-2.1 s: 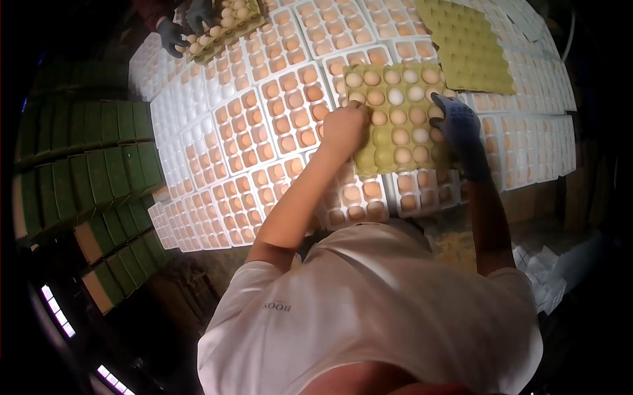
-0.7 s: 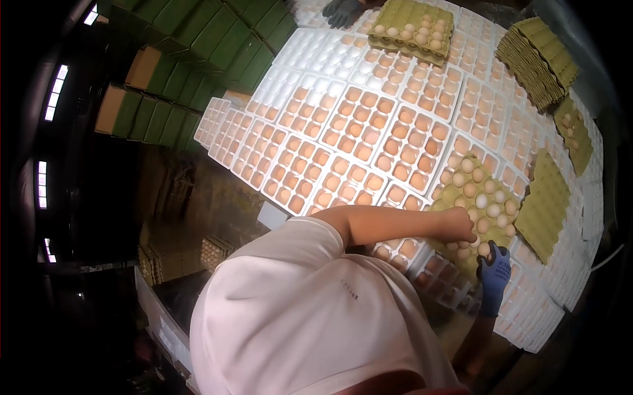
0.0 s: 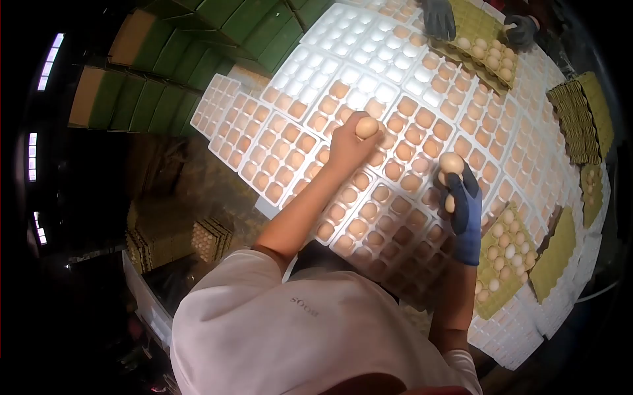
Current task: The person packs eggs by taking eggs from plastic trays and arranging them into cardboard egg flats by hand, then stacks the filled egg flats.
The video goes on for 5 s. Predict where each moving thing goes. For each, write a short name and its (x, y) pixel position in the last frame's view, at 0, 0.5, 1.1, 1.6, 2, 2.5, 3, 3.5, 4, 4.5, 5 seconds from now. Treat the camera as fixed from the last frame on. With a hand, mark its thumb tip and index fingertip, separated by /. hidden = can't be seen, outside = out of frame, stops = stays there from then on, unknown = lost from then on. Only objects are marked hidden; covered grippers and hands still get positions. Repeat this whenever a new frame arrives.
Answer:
handful of eggs: (366, 128) (338, 76) (302, 88) (313, 94) hidden hidden hidden hidden hidden hidden hidden
handful of eggs: (450, 173) (368, 79) (313, 69) (317, 76) hidden hidden hidden hidden hidden hidden hidden
handful of eggs: hidden hidden hidden hidden hidden (505, 246) (505, 265) (505, 268) (486, 291) (485, 281) (375, 185)
handful of eggs: hidden hidden hidden hidden (482, 296) (480, 293) (496, 298) (495, 287) (511, 288) (505, 270) (498, 239)
left hand: (382, 132)/(372, 121) (348, 86)/(340, 79) (318, 95)/(313, 81) (331, 117)/(326, 98) (460, 262)/(468, 261) (493, 263)/(502, 261) (503, 274)/(509, 266) (504, 273)/(512, 264) (486, 296)/(494, 292) (478, 291)/(482, 290) (391, 195)/(381, 182)
right hand: (451, 176)/(449, 163) (366, 86)/(366, 69) (312, 78)/(309, 65) (427, 170)/(435, 154) (497, 301)/(516, 293) (479, 303)/(490, 298) (500, 296)/(509, 289) (501, 292)/(509, 285) (519, 293)/(524, 282) (500, 281)/(513, 269) (490, 249)/(498, 233)

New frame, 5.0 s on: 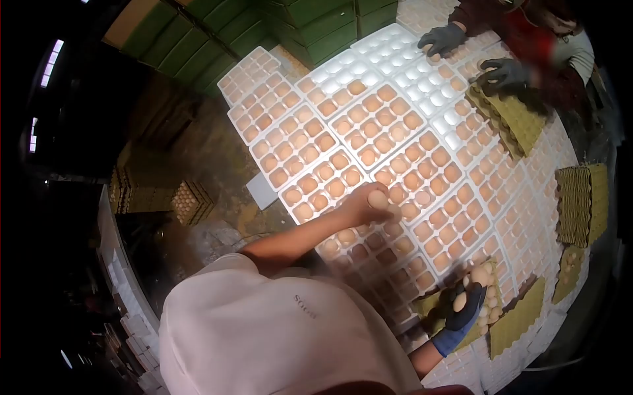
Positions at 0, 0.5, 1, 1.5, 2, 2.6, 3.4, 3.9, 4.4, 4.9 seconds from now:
handful of eggs: (380, 202) (321, 74) (324, 66) (343, 62) hidden hidden hidden hidden hidden hidden
handful of eggs: (472, 286) (375, 82) (348, 59) (366, 73) hidden hidden hidden hidden hidden hidden
handful of eggs: hidden hidden hidden hidden (474, 282) (476, 279) (478, 285) (482, 291) (483, 305) (475, 283)
handful of eggs: hidden hidden hidden hidden (486, 328) (484, 332) (479, 339) (494, 334) (488, 327) (483, 315)
left hand: (392, 216)/(386, 202) (330, 79)/(325, 70) (336, 69)/(336, 63) (351, 69)/(354, 55) (379, 199)/(380, 191) (472, 288)/(480, 286) (474, 300)/(482, 297) (495, 297)/(493, 297) (478, 308)/(481, 307) (484, 291)/(483, 285)
right hand: (463, 293)/(474, 280) (368, 73)/(371, 61) (340, 52)/(345, 42) (441, 240)/(454, 231) (455, 312)/(469, 316) (479, 330)/(492, 328) (480, 337)/(485, 332) (493, 340)/(493, 334) (487, 324)/(491, 320) (477, 318)/(492, 311)

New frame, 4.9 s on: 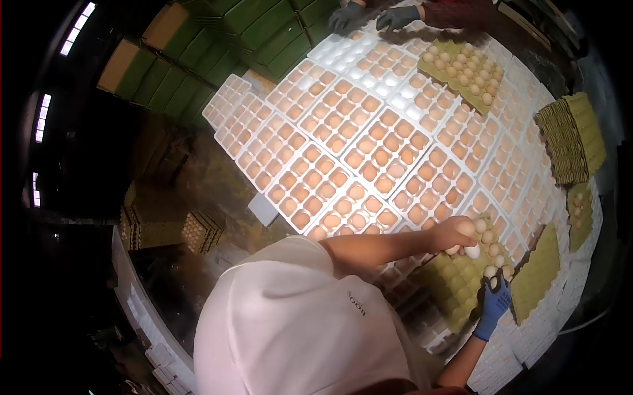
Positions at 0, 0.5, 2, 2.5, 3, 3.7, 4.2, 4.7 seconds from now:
handful of eggs: (464, 237) (305, 88) (380, 86) (378, 82) hidden hidden hidden hidden
handful of eggs: (493, 276) (492, 275) (417, 109) (406, 87) (402, 85) hidden hidden hidden
left hand: (475, 241)/(474, 237) (315, 89)/(306, 83) (379, 95)/(379, 83) (407, 82)/(410, 64) (295, 129)/(301, 126) (278, 175)/(280, 153) (337, 250)/(333, 227) (454, 249)/(451, 246)
right hand: (487, 281)/(502, 270) (486, 284)/(498, 270) (414, 111)/(425, 102) (396, 83)/(412, 78) (395, 83)/(417, 68) (384, 92)/(396, 82) (447, 338)/(465, 334) (480, 308)/(478, 308)

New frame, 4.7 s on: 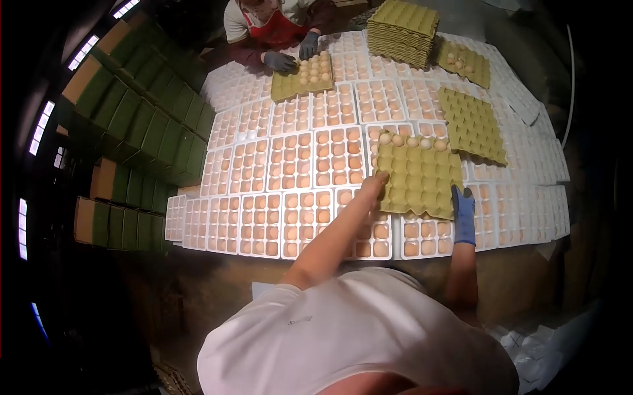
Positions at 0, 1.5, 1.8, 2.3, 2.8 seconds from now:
green cardboard flat with eggs: (418, 176) (294, 103) (296, 70) stops
empty green cardboard flat: (472, 124) (472, 124) (472, 124) (467, 121) outside
left hand: (385, 173)/(387, 176) (253, 122)/(251, 114) (267, 128)/(265, 120) (319, 178)/(307, 164) (318, 177)/(307, 162)
right hand: (453, 185)/(457, 189) (318, 96)/(326, 90) (345, 124)/(360, 113) (440, 142)/(461, 139) outside

